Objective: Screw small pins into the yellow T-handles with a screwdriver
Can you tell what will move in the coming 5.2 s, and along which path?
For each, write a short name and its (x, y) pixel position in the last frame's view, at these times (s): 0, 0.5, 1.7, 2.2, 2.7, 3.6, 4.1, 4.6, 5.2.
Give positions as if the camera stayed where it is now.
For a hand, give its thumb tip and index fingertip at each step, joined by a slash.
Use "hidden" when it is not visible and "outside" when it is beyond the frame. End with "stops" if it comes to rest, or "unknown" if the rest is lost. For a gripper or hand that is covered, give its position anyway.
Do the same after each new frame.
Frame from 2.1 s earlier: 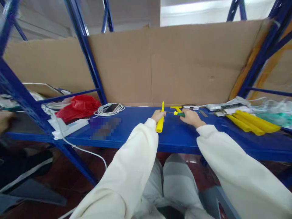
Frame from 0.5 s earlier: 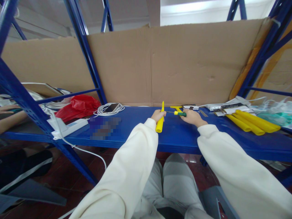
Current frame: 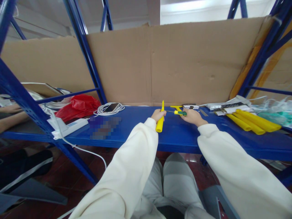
green and yellow screwdriver: (179, 113) (179, 113) (179, 113) (180, 114) (180, 114) (180, 114) (179, 116) (176, 117) (176, 119)
left hand: (165, 115)/(165, 114) (165, 115)/(165, 114) (165, 115)/(165, 114) (165, 117)/(165, 117) (166, 118)/(166, 117) (166, 118)/(166, 117) (166, 117)/(167, 116) (171, 119)/(172, 118) (171, 120)/(173, 118)
right hand: (182, 115)/(182, 114) (182, 115)/(181, 112) (182, 115)/(182, 113) (183, 116)/(182, 113) (184, 116)/(183, 114) (184, 116)/(183, 114) (184, 118)/(182, 115) (172, 118)/(171, 115) (174, 114)/(171, 114)

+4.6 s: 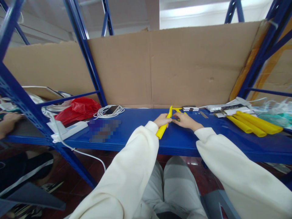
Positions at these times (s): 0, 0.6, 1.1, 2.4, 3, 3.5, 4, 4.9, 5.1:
yellow plastic T-handle: (165, 124) (166, 125) (166, 125) (165, 124) (175, 119) (196, 117) (183, 112) (160, 119) (160, 119)
left hand: (171, 121)/(173, 120) (171, 122)/(173, 120) (171, 122)/(172, 120) (170, 120)/(173, 117) (181, 116)/(181, 114) (201, 115)/(201, 113) (187, 109)/(188, 107) (165, 116)/(165, 113) (165, 116)/(165, 113)
right hand: (173, 120)/(172, 117) (174, 116)/(172, 117) (175, 117)/(173, 118) (201, 114)/(203, 114) (201, 111)/(202, 112) (207, 112)/(205, 111) unknown

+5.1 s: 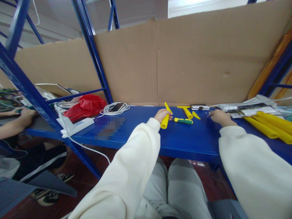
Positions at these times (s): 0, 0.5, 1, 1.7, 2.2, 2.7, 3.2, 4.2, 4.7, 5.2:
green and yellow screwdriver: (180, 120) (180, 120) (180, 120) (180, 120) (178, 120) (184, 113) stops
left hand: (171, 114)/(171, 111) (172, 115)/(171, 111) (171, 115)/(171, 111) (169, 116)/(167, 110) (168, 118)/(167, 108) (168, 117)/(166, 108) (172, 118)/(169, 108) stops
right hand: (213, 117)/(207, 117) (208, 116)/(204, 115) (215, 115)/(212, 114) (203, 110)/(199, 109) (179, 122)/(179, 121) (186, 115)/(186, 112) stops

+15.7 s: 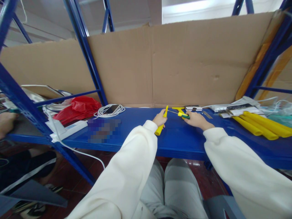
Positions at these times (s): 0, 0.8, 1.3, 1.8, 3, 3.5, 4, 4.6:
green and yellow screwdriver: (182, 115) (183, 115) (183, 114) (183, 116) (183, 117) (182, 118) (181, 121) (181, 121)
right hand: (185, 118)/(185, 117) (185, 118)/(185, 115) (185, 118)/(185, 115) (186, 119)/(186, 117) (185, 120)/(184, 118) (186, 121)/(184, 118) (186, 123)/(182, 120) (185, 124)/(181, 122)

